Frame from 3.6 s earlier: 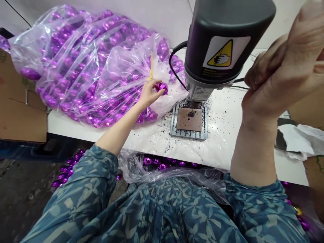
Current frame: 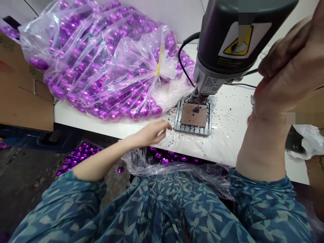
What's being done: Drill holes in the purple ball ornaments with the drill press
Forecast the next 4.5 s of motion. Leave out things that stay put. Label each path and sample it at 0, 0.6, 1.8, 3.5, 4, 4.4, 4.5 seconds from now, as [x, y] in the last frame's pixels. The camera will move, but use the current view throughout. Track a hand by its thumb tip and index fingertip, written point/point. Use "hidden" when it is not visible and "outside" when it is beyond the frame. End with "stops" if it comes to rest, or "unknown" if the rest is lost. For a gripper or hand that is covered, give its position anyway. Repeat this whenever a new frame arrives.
purple ball ornament: hidden hidden [191, 107] [196, 112] [166, 155] hidden hidden
drill press feed lever: [253, 72] [259, 66] [255, 76] hidden hidden hidden hidden
left hand: [164, 130]/[170, 132] [170, 82]/[173, 74] [193, 113]/[187, 103] [198, 120]/[195, 108] [170, 159]/[175, 153] [168, 118]/[171, 119] [167, 95]/[172, 94]

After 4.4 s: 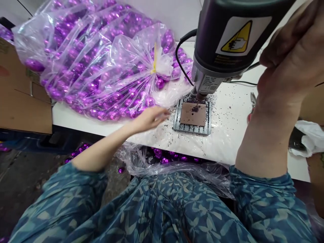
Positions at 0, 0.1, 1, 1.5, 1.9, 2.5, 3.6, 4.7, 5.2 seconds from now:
purple ball ornament: [160, 83] [162, 85] [182, 105] [188, 110] [193, 110] [195, 112] [195, 112] hidden hidden
drill press feed lever: hidden hidden [251, 69] [251, 70] [252, 71] [251, 79] [239, 87] [255, 68] [257, 67]
left hand: [166, 119]/[170, 119] [165, 94]/[170, 94] [176, 99]/[184, 104] [190, 111]/[187, 103] [193, 116]/[191, 105] [196, 119]/[193, 107] [196, 118]/[193, 107] [168, 84]/[171, 82] [171, 82]/[173, 76]

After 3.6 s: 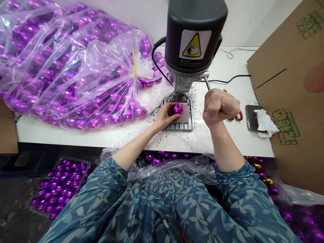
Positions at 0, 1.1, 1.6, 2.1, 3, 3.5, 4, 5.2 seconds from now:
purple ball ornament: hidden hidden hidden [151, 75] [184, 97] [184, 97] hidden [176, 106]
drill press feed lever: [208, 83] [212, 66] [213, 65] [215, 65] [214, 70] [214, 71] [215, 71] [214, 73]
left hand: [180, 115]/[177, 105] [150, 85]/[154, 83] [154, 83]/[154, 77] [154, 81]/[153, 75] [153, 107]/[153, 101] [157, 98]/[160, 95] unknown
right hand: [217, 92]/[216, 105] outside/[239, 49] outside/[238, 51] outside/[239, 53] [259, 6]/[241, 50] [261, 12]/[237, 50] [257, 14]/[238, 49] outside/[235, 54]

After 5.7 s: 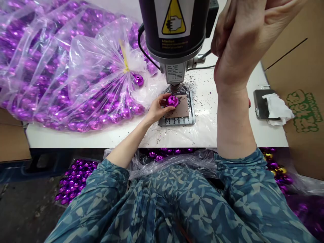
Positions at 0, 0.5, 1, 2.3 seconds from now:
drill press feed lever: [206, 55] [206, 55] [203, 60] [204, 66]
right hand: outside/[243, 20] outside/[238, 28] [241, 7]/[224, 61] [218, 66]/[218, 92]

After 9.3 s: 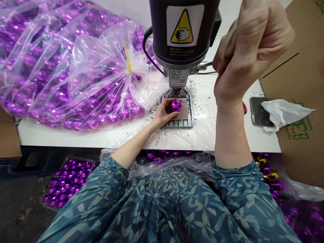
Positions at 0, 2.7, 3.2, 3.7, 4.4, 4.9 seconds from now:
purple ball ornament: hidden hidden hidden [151, 88] [172, 102] [174, 104]
drill press feed lever: [208, 64] hidden [207, 55] [205, 61] [206, 64] [207, 64]
left hand: [180, 113]/[175, 100] [148, 77]/[147, 74] [146, 74]/[144, 69] [146, 83]/[150, 85] [174, 105]/[169, 97] [176, 110]/[171, 100]

